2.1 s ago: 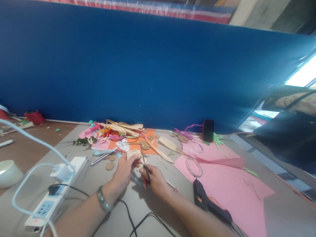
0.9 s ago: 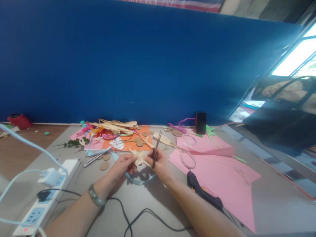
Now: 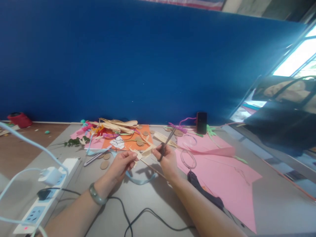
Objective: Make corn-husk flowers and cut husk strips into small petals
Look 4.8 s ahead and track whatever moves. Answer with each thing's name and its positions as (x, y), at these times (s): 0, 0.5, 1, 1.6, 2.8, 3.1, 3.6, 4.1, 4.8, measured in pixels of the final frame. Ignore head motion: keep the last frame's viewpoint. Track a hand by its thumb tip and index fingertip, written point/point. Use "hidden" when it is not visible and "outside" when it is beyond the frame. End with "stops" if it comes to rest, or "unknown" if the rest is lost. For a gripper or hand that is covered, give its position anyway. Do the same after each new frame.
black-handled scissors: (165, 145) (165, 145) (163, 146) (157, 149) (154, 151) (156, 150) (155, 150) (155, 150) (152, 152)
right hand: (152, 149)/(158, 149) (153, 149)/(158, 149) (151, 151)/(156, 151) (145, 156)/(151, 155) (142, 158)/(149, 157) (145, 157)/(150, 156) (144, 157)/(150, 157) (145, 157)/(150, 157) (142, 159)/(148, 159)

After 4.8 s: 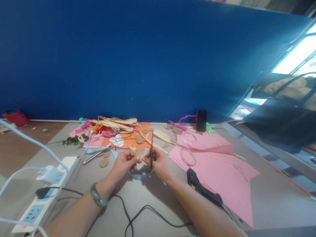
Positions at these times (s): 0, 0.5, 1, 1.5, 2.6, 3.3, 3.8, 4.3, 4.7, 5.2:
black-handled scissors: (152, 150) (151, 150) (154, 148) (152, 148) (141, 164) stops
pale corn-husk strip: (140, 154) (140, 154) (140, 153) (136, 152) (132, 148) (132, 148) (133, 148) (133, 150) stops
left hand: (142, 157)/(136, 159) (142, 157)/(140, 161) (139, 154)/(140, 161) (138, 154)/(137, 155) (131, 148)/(130, 150) (132, 148)/(129, 151) (133, 149)/(129, 152) (134, 151)/(130, 154) (134, 151)/(131, 154) (131, 148)/(130, 149)
right hand: (141, 157)/(148, 156) (142, 157)/(147, 157) (143, 156)/(149, 155) (141, 157)/(147, 156) (133, 170)/(138, 172) (133, 169)/(141, 174) (132, 167)/(141, 173) (132, 166)/(141, 172) (134, 166)/(142, 174) (133, 167)/(139, 167)

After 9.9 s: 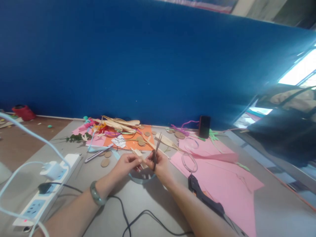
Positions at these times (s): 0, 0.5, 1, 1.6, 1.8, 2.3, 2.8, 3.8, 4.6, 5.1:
black-handled scissors: (156, 151) (151, 154) (148, 157) (153, 151) (156, 150) (156, 150) (148, 157) (154, 153) (156, 151) (157, 151)
pale corn-husk strip: (140, 157) (137, 156) (137, 156) (141, 156) (142, 157) (142, 159) (141, 157) (142, 161) stops
left hand: (144, 160)/(142, 165) (131, 150)/(131, 151) (131, 153)/(131, 154) (141, 158)/(138, 161) (143, 160)/(140, 162) (138, 156)/(141, 154) (143, 162)/(142, 163) (145, 161)/(146, 162) (144, 160)/(144, 154) (144, 160)/(144, 152)

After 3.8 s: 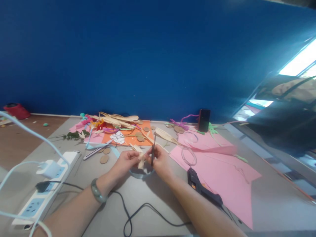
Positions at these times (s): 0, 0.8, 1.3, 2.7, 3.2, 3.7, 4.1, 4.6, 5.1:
black-handled scissors: (153, 148) (155, 147) (156, 146) (159, 145) (156, 147) (157, 145) (149, 153) (153, 151) (156, 149)
left hand: (144, 157)/(145, 158) (143, 156)/(143, 149) (143, 156)/(143, 148) (142, 155)/(141, 155) (140, 152)/(138, 153) (139, 154)/(136, 152) (135, 154)/(133, 152) (144, 163)/(144, 163) (144, 161)/(141, 153)
right hand: (144, 155)/(149, 154) (144, 154)/(149, 153) (144, 154)/(150, 153) (148, 153)/(153, 149) (146, 154)/(151, 151) (145, 154)/(151, 151) (145, 162)/(147, 158) (147, 156)/(150, 153) (147, 153)/(152, 149)

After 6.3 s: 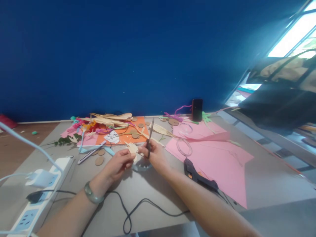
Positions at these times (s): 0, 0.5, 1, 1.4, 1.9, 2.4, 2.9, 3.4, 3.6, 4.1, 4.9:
black-handled scissors: (150, 140) (148, 146) (136, 177) (151, 143) (150, 141) (149, 140) (148, 143) (143, 156) stops
pale corn-husk strip: (134, 150) (135, 151) (131, 158) (134, 151) (134, 151) (134, 155) (135, 154) (132, 149) stops
left hand: (136, 155)/(132, 159) (135, 151)/(133, 156) (131, 148)/(133, 160) (133, 149)/(132, 156) (136, 152)/(135, 157) (135, 151)/(137, 156) (137, 154)/(137, 156) (128, 146)/(129, 148) (128, 146)/(128, 147) (129, 148)/(129, 149) (130, 148)/(130, 150)
right hand: (138, 147)/(145, 149) (135, 153)/(141, 151) (141, 161)/(140, 168) (141, 150)/(143, 146) (137, 152)/(143, 149) (137, 152)/(144, 148) (135, 154)/(143, 151) (138, 164)/(146, 158) (139, 164)/(149, 161) (138, 165)/(149, 167) (139, 163)/(151, 167)

